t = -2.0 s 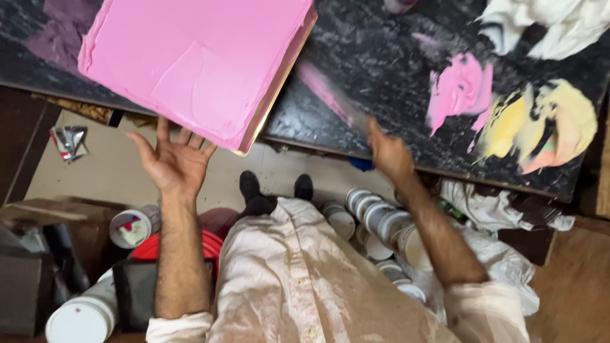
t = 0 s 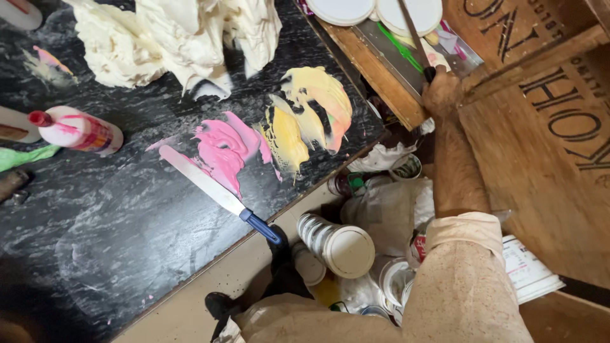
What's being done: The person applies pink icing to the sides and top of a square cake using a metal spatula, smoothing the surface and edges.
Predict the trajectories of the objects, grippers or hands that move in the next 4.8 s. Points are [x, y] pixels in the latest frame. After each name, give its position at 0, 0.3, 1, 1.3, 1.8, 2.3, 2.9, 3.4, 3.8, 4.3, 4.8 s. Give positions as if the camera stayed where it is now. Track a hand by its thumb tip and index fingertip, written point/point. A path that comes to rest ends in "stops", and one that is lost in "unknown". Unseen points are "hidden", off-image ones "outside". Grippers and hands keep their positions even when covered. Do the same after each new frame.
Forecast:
long black-handled metal knife: [415, 36] [432, 33] [275, 232] [286, 284] outside outside outside outside outside outside [214, 233]
right hand: [426, 83]/[439, 71] [422, 94]/[427, 81] [302, 298]/[293, 290] [320, 313]/[305, 298] outside outside outside outside outside outside [241, 261]/[223, 244]

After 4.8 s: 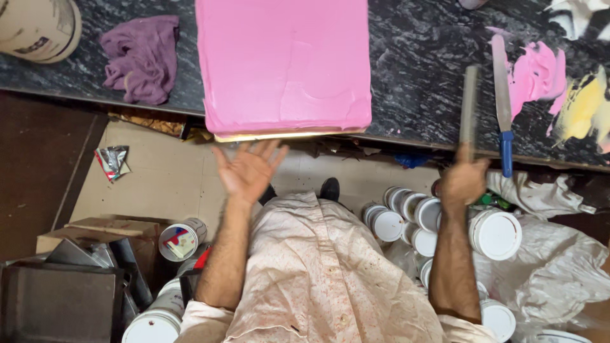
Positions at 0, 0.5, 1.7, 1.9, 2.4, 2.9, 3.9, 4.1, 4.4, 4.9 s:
square pink cake on gold board: [284, 52] [288, 59] [271, 66] [280, 59] [288, 59] [285, 71] [283, 56] [285, 56] [284, 68] [272, 69]
long black-handled metal knife: [468, 124] [412, 93] [451, 82] [417, 128] [410, 82] [347, 99] [429, 85] [407, 88] [365, 97] [364, 90]
left hand: [208, 144]/[256, 123] [184, 131]/[224, 105] [221, 156]/[245, 127] [199, 155]/[240, 125] [191, 130]/[227, 107] [207, 142]/[233, 116] [190, 129]/[226, 103] [205, 138]/[230, 112] [215, 149]/[237, 121] [237, 156]/[271, 134]
right hand: [454, 161]/[460, 138] [423, 158]/[429, 132] [435, 140]/[441, 118] [414, 168]/[418, 143] [422, 146]/[425, 122] [380, 157]/[374, 132] [423, 152]/[433, 127] [421, 151]/[424, 126] [389, 159]/[386, 133] [381, 153]/[380, 129]

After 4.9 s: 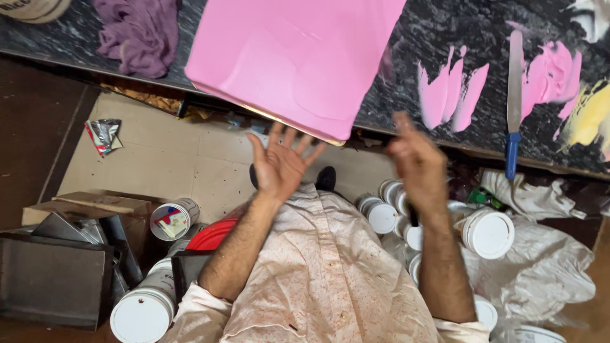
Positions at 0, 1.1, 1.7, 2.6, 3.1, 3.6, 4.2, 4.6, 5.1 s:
square pink cake on gold board: [295, 46] [300, 31] [298, 36] [302, 37] [300, 35] [303, 31] [307, 36] [309, 38] [298, 35]
long black-handled metal knife: [389, 76] [444, 34] [383, 30] [330, 63] [395, 25] [419, 7] [357, 36] [273, 86] [409, 27]
left hand: [247, 136]/[283, 114] [177, 98]/[228, 72] [188, 99]/[230, 76] [195, 98]/[234, 75] [194, 98]/[235, 75] [200, 93]/[235, 71] [210, 97]/[240, 74] [212, 100]/[243, 75] [195, 96]/[231, 73]
right hand: [399, 146]/[401, 120] [446, 114]/[456, 76] [407, 109]/[408, 79] [377, 133]/[359, 103] [423, 107]/[414, 66] [436, 84]/[438, 44] [388, 103]/[381, 74] [325, 145]/[316, 121] [420, 95]/[425, 68]

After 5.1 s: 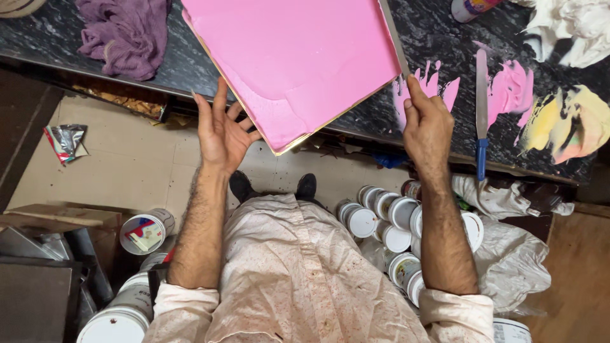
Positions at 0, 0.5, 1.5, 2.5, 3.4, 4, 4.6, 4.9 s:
long black-handled metal knife: [396, 40] [337, 57] [398, 69] [441, 69] [419, 56] [382, 47] [272, 91] [332, 67]
left hand: [192, 99]/[224, 77] [194, 99]/[225, 79] [189, 99]/[220, 75] [224, 117]/[265, 100] [157, 100]/[212, 73] [176, 99]/[215, 72] stops
right hand: [407, 101]/[410, 76] [365, 116]/[361, 90] [410, 131]/[413, 105] [423, 138]/[435, 113] [424, 120]/[433, 93] [400, 108]/[399, 82] [316, 144]/[306, 120] [360, 140]/[361, 112]

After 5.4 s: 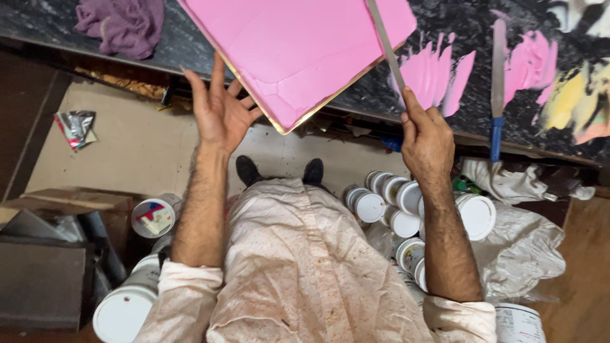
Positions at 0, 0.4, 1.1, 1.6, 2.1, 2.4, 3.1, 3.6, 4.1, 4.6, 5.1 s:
square pink cake on gold board: [295, 24] [301, 32] [299, 21] [294, 28] [296, 28] [288, 22] [293, 17] [302, 34] [305, 38] [313, 40] [280, 18]
long black-handled metal knife: [389, 50] [300, 91] [425, 54] [399, 56] [300, 107] [348, 71] [446, 73] [415, 64] [393, 69] [287, 125] [464, 121]
left hand: [183, 77]/[221, 51] [189, 78]/[222, 51] [188, 100]/[246, 80] [191, 94]/[247, 78] [192, 93]/[246, 75] [199, 97]/[250, 81] [189, 101]/[245, 82] [172, 89]/[236, 69] [185, 88]/[244, 70] [190, 87]/[250, 68] [192, 95]/[239, 77]
right hand: [405, 115]/[406, 89] [341, 150]/[337, 126] [430, 125]/[439, 97] [411, 124]/[415, 97] [343, 161]/[338, 136] [381, 144]/[381, 121] [426, 131]/[438, 107] [422, 133]/[430, 107] [403, 136]/[409, 109] [334, 180]/[328, 156] [453, 152]/[459, 138]

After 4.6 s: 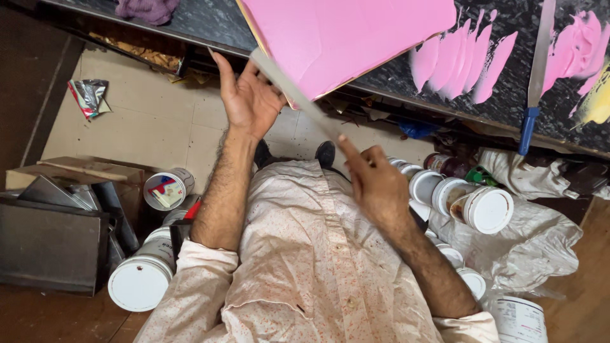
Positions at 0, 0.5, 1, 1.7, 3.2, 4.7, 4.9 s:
square pink cake on gold board: [338, 14] outside outside outside outside outside outside
long black-handled metal knife: [307, 105] [493, 108] [419, 79] [552, 67] [431, 88] [512, 8] [439, 63]
left hand: [212, 61]/[271, 44] [213, 69]/[259, 53] [210, 99]/[252, 88] [195, 114]/[230, 95] [179, 51]/[214, 20] [192, 48]/[210, 16] [203, 56]/[238, 25]
right hand: [352, 163]/[348, 138] [478, 140]/[486, 125] [415, 131]/[427, 113] [524, 123]/[547, 100] [426, 132]/[420, 123] [481, 102]/[499, 69] [433, 117]/[438, 89]

